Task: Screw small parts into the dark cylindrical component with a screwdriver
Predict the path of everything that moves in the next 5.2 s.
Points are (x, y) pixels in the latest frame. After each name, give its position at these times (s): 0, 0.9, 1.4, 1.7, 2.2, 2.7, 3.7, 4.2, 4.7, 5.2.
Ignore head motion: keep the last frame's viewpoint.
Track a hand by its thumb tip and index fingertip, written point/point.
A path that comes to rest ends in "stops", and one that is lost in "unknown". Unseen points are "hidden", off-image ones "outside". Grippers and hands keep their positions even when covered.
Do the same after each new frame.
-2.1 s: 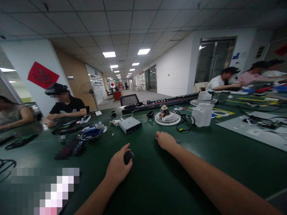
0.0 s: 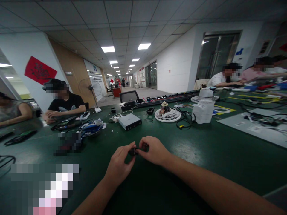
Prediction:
left hand: (132, 156)/(136, 143) (130, 153)/(129, 139) stops
right hand: (138, 151)/(141, 149) (140, 142)/(139, 144) (141, 140)/(141, 142) (141, 140)/(141, 144) (141, 140)/(141, 143) (141, 140)/(141, 143) (140, 142)/(140, 143) (140, 142)/(140, 144) (141, 141)/(141, 143) (142, 139)/(142, 142)

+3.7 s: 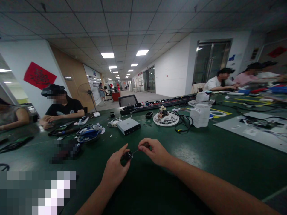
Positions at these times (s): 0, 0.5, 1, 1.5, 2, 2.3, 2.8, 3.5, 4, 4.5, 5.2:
dark cylindrical component: (127, 156) (128, 157) (127, 158) (126, 158) (128, 159) (129, 159) (127, 155) (132, 160) (133, 162) (137, 166) (126, 154)
small red-and-black screwdriver: (139, 149) (140, 149) (141, 148) (141, 146) (141, 148) (144, 149) (157, 142) (154, 140) (153, 139) (156, 141) (147, 139)
small round metal-rimmed cap: (130, 155) (131, 155) (131, 155) (131, 156) (132, 156) (142, 162) (142, 162) (136, 156) (137, 158) (133, 155) (130, 153)
left hand: (128, 160)/(128, 145) (128, 161)/(129, 145) (128, 161)/(129, 145) (128, 161)/(128, 145) (128, 162)/(130, 146) (128, 162)/(131, 147) (128, 157)/(129, 147) (133, 163)/(137, 155) (136, 166)/(138, 155) (133, 170)/(142, 162) (127, 157)/(127, 151)
right hand: (139, 147)/(138, 148) (139, 148)/(138, 149) (140, 146)/(140, 148) (141, 145)/(141, 147) (141, 144)/(141, 147) (139, 149)/(140, 151) (139, 161)/(143, 156) (140, 155)/(135, 154) (139, 159)/(137, 159) (142, 163)/(143, 160) (143, 139)/(141, 140)

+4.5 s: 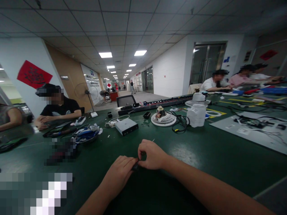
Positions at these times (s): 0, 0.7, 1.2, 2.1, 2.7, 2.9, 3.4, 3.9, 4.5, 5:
dark cylindrical component: (135, 166) (123, 155) (124, 155) (124, 158) stops
small red-and-black screwdriver: (153, 141) (144, 139) (140, 146) stops
left hand: (131, 170)/(139, 162) (125, 157)/(125, 151) (126, 159)/(125, 153) (126, 161)/(127, 155) (127, 162)/(127, 158) stops
right hand: (140, 163)/(140, 160) (141, 139)/(138, 140) (143, 142)/(140, 144) (140, 143)/(139, 145) (139, 144)/(138, 147) (139, 143)/(138, 145) (139, 143)/(137, 145) (139, 144)/(137, 146) (139, 144)/(137, 146) (139, 142)/(138, 145)

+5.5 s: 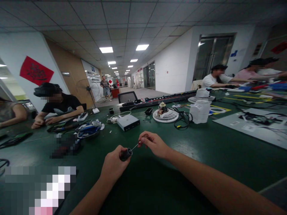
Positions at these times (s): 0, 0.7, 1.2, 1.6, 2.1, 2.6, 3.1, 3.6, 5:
dark cylindrical component: (126, 155) (126, 155) (128, 155) (126, 155) (127, 155) (125, 154) (129, 155) (131, 159) (124, 151)
small red-and-black screwdriver: (139, 142) (141, 140) (150, 142) (157, 143) (156, 140) (152, 142) (152, 138) hidden (145, 136)
small round metal-rimmed cap: (130, 152) (131, 153) (137, 156) (140, 154) (136, 157) (135, 162) (134, 152) (135, 158) (128, 148)
left hand: (129, 155)/(128, 153) (126, 158)/(129, 153) (126, 158)/(131, 151) (125, 157)/(129, 150) (127, 158)/(131, 150) (125, 156)/(127, 150) (131, 158)/(133, 151) (132, 162)/(136, 156) (128, 153)/(127, 147)
right hand: (140, 138)/(139, 140) (142, 133)/(141, 138) (138, 150)/(136, 149) (140, 157)/(139, 153) (139, 153)/(135, 151) (135, 166)/(132, 159) (137, 153)/(133, 153) (136, 158)/(138, 152) (145, 131)/(142, 133)

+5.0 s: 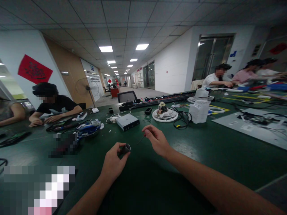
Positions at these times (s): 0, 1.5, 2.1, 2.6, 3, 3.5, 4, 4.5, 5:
dark cylindrical component: (124, 150) (127, 154) (126, 154) (129, 154) (130, 156) (131, 155) (124, 150) stops
small red-and-black screwdriver: (144, 136) (139, 143) (160, 139) hidden hidden hidden (142, 139) stops
small round metal-rimmed cap: (128, 148) (132, 152) (133, 151) (134, 150) (135, 154) (135, 154) (128, 147) stops
left hand: (128, 152)/(126, 146) (130, 156)/(131, 150) (129, 155)/(129, 150) (132, 157)/(133, 150) (133, 160)/(135, 152) (133, 158)/(134, 152) (129, 152)/(126, 146) stops
right hand: (145, 130)/(142, 132) (139, 140)/(138, 143) (141, 153)/(143, 148) (137, 150)/(133, 149) (136, 154)/(135, 152) (135, 153)/(137, 150) (142, 136)/(142, 134) (142, 135)/(139, 135) (142, 134)/(141, 136)

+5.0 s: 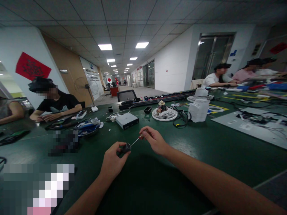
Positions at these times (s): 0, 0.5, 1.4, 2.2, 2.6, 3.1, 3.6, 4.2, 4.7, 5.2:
dark cylindrical component: (125, 149) (125, 150) (125, 150) (126, 151) (128, 154) (130, 155) (131, 155) (124, 148) stops
small red-and-black screwdriver: (140, 137) (140, 137) (140, 137) (157, 138) hidden hidden hidden (144, 133) (137, 137) (139, 139)
small round metal-rimmed cap: (129, 147) (129, 147) (133, 146) (134, 150) (135, 151) (134, 154) (135, 156) (127, 146) stops
left hand: (128, 152)/(127, 145) (129, 153)/(128, 146) (129, 153)/(128, 146) (129, 154)/(128, 148) (132, 156)/(133, 150) (132, 158)/(135, 151) (132, 160)/(135, 152) (127, 150)/(126, 142) stops
right hand: (141, 132)/(140, 134) (141, 133)/(140, 135) (143, 134)/(141, 135) (138, 148)/(137, 145) (135, 152)/(133, 150) (135, 155)/(135, 151) (136, 155)/(137, 152) (142, 135)/(135, 130) (140, 135)/(139, 135) (140, 136)/(139, 137)

